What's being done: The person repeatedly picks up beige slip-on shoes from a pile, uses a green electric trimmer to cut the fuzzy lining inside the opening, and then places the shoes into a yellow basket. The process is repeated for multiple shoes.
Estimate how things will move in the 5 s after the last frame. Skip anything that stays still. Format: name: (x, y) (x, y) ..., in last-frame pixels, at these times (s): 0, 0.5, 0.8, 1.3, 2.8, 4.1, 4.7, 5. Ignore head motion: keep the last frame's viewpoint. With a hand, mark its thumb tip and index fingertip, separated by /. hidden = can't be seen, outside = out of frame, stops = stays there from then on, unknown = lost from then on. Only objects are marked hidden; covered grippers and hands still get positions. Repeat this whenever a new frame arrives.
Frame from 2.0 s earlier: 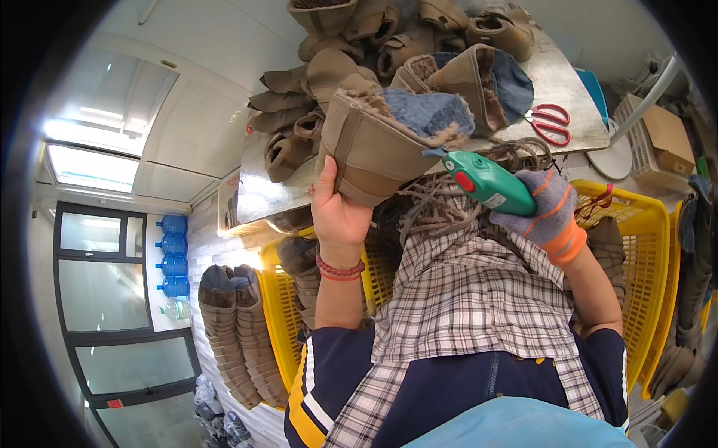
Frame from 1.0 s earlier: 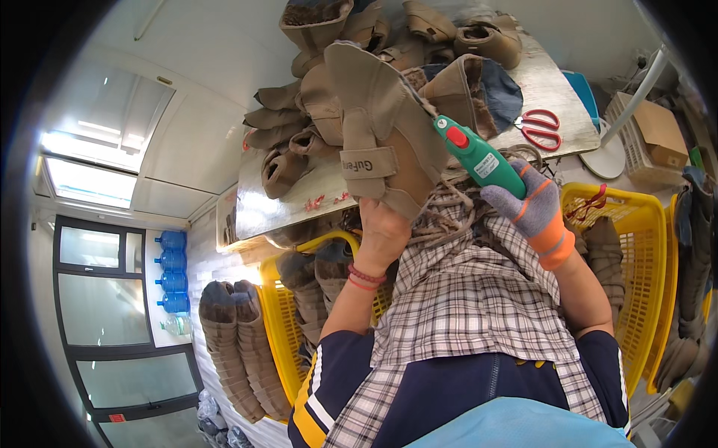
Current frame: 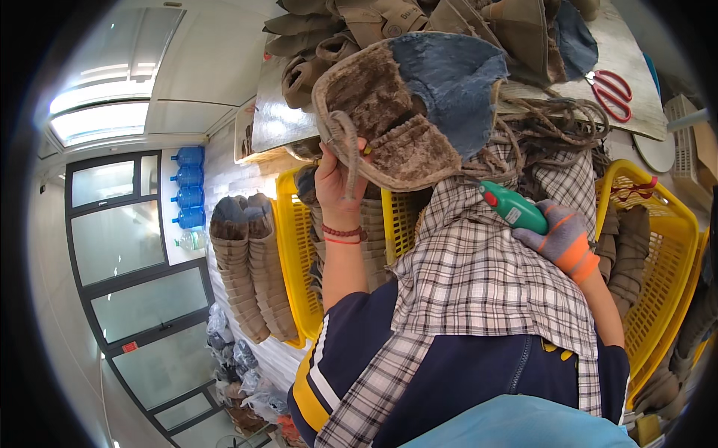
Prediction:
green electric trimmer: (514, 208) (499, 201) (528, 219) (528, 219) (528, 219) (528, 219) (489, 208) (493, 210)
red-handled scissors: (606, 91) (606, 91) (606, 91) (605, 101) (540, 121) (626, 90) (633, 94) (633, 94)
beige fur-lined shoe upper: (406, 110) (426, 114) (460, 148) (468, 162) (495, 158) outside (294, 23) (294, 23)
beige fur-lined shoe upper: (458, 20) (458, 20) (458, 20) (458, 20) (458, 20) (458, 20) (458, 20) (444, 29)
beige fur-lined shoe upper: hidden hidden hidden hidden hidden (481, 23) (481, 23) (505, 28)
left hand: (320, 147)/(342, 131) (333, 135)/(355, 129) (372, 138)/(384, 141) (395, 136)/(400, 143) (416, 100)/(436, 110) (299, 10)/(281, 7) (420, 32)/(402, 35) (449, 29)/(441, 32)
right hand: (515, 237)/(537, 217) (519, 212)/(526, 195) (625, 108)/(630, 93) (618, 111)/(617, 87) (561, 133)/(563, 108) (632, 103)/(642, 93) (523, 215)/(515, 203) (517, 218)/(526, 195)

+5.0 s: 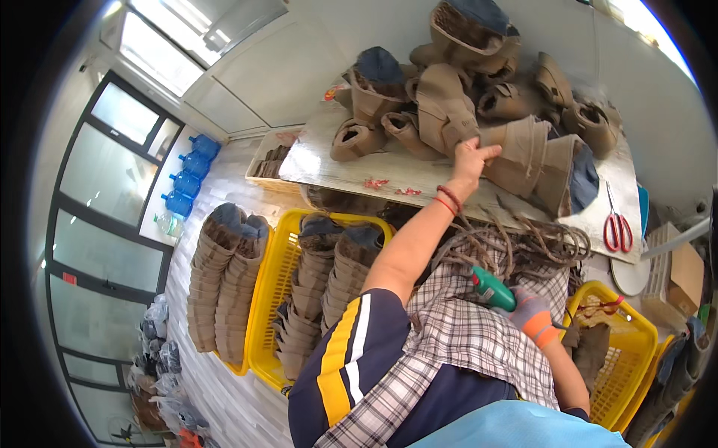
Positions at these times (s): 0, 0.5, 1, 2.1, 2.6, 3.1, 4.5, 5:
green electric trimmer: (494, 289) (580, 242) (610, 222) (606, 227) (629, 221) (678, 226) (542, 294) (572, 281)
beige fur-lined shoe upper: (512, 155) (445, 135) (446, 146) (510, 148) (516, 142) (544, 189) (456, 240) (428, 171)
beige fur-lined shoe upper: (536, 157) (476, 121) (481, 134) (535, 126) (547, 123) (581, 179) (498, 257) (503, 249)
left hand: (497, 146)/(490, 146) (392, 133)/(405, 124) (374, 131)/(383, 125) (465, 176)/(469, 149) (502, 214)/(505, 202) (499, 243)/(509, 232) (421, 220)/(431, 219) (340, 170)/(361, 152)
right hand: (499, 309)/(510, 292) (553, 272)/(570, 259) (565, 250)/(593, 227) (553, 254)/(568, 237) (566, 242)/(579, 231) (608, 229)/(604, 232) (523, 322)/(535, 314) (544, 314)/(556, 308)

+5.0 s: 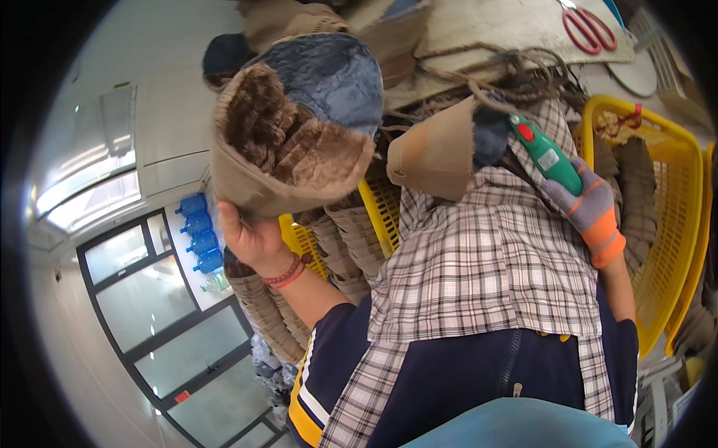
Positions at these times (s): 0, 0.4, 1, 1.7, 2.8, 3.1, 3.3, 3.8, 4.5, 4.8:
green electric trimmer: (546, 157) (542, 105) (536, 115) (496, 82) (575, 36) (579, 114) (577, 139) (509, 183) (505, 202) (505, 202)
beige fur-lined shoe upper: (297, 125) (336, 75) (385, 61) (366, 24) (425, 65) (395, 88) (412, 90) (415, 113) (430, 134) (435, 146)
left hand: (221, 209)/(227, 173) (251, 116)/(258, 91) (294, 80)/(312, 58) (341, 97)/(331, 58) (380, 134)/(381, 103) (301, 128)/(324, 128) (305, 117)/(329, 129) (311, 113)/(331, 118) (352, 111)/(372, 105) (356, 126)/(375, 122)
right hand: (547, 186)/(562, 167) (546, 149)/(571, 99) (546, 148)/(572, 92) (502, 140)/(517, 85) (572, 80)/(574, 69) (577, 153)/(584, 134) (572, 174)/(582, 155) (511, 206)/(521, 176) (606, 43)/(613, 32) (607, 35)/(611, 24)

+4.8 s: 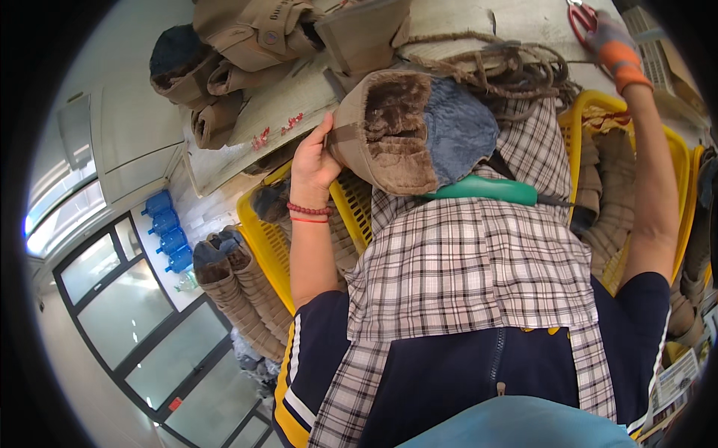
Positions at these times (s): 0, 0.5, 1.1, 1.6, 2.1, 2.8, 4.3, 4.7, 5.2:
red-handled scissors: (580, 17) (469, 118) (443, 115) (430, 109) (458, 94) (555, 12) (588, 17) (579, 15) (578, 11)
left hand: (324, 115)/(344, 109) (330, 128)/(351, 127) (331, 140)/(356, 140) (336, 138)/(364, 133) (332, 140)/(358, 138) (275, 124)/(288, 117) (439, 163)/(440, 162) (416, 169)/(411, 170) (359, 162)/(359, 166)
right hand: (592, 23)/(598, 13) (483, 130)/(487, 109) (457, 125)/(460, 106) (452, 111)/(455, 91) (485, 101)/(489, 72) (567, 22)/(584, 15) (603, 24)/(613, 17) (599, 27)/(608, 19) (593, 26)/(604, 19)

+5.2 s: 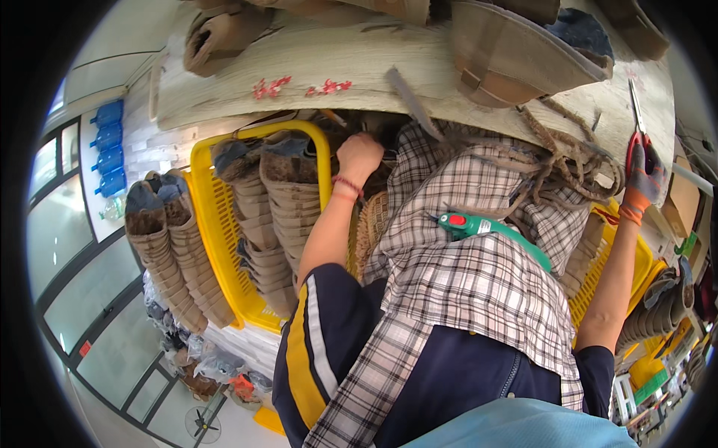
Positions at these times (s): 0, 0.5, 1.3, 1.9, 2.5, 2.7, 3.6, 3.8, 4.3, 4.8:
green electric trimmer: (494, 232) (494, 232) (494, 232) (494, 232) (481, 214) (487, 216) (608, 220) (612, 227) (604, 230) (600, 234)
red-handled scissors: (639, 137) (623, 114) (640, 150) stops
beige fur-lined shoe upper: hidden (306, 231) (541, 178) hidden outside stops
beige fur-lined shoe upper: (525, 56) (525, 56) (525, 56) (525, 56) (525, 56) (543, 65) (514, 111) (524, 127) (536, 134) (610, 191)
left hand: (375, 142)/(369, 145) (242, 201)/(244, 204) (534, 105)/(528, 120) unknown
right hand: (639, 147)/(648, 145) (623, 122)/(636, 121) (572, 138)/(581, 133) (624, 194)/(635, 183) (489, 229)/(502, 207) (496, 239)/(500, 218) (587, 229)/(623, 219) (590, 229)/(627, 225) (582, 232)/(614, 223) (569, 241)/(596, 220)

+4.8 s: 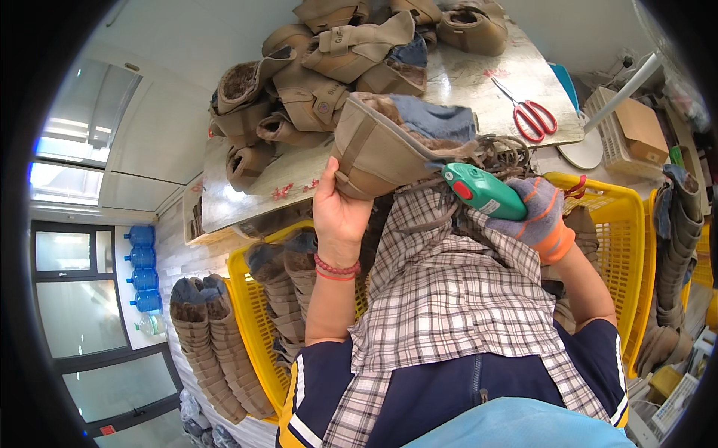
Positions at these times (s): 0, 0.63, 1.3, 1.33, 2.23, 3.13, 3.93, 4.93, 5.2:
green electric trimmer: (485, 192) (469, 163) (503, 132) (504, 134) (466, 250) stops
beige fur-lined shoe upper: (395, 146) (374, 123) (428, 122) (432, 130) (395, 208) (436, 230) (261, 3) hidden hidden
left hand: (328, 161)/(343, 141) (384, 190)/(382, 169) (420, 212)/(429, 191) (423, 215)/(430, 194) (314, 193)/(332, 200) (360, 208)/(379, 205) (214, 60)/(228, 39) (388, 107)/(391, 96) (403, 117)/(405, 109)
right hand: (489, 225)/(504, 192) (470, 204)/(484, 174) (503, 168)/(506, 161) (506, 166)/(508, 160) (500, 178)/(501, 170) (424, 177)/(417, 170) (542, 172)/(542, 164) (534, 288)/(545, 283) (548, 258)/(550, 264)

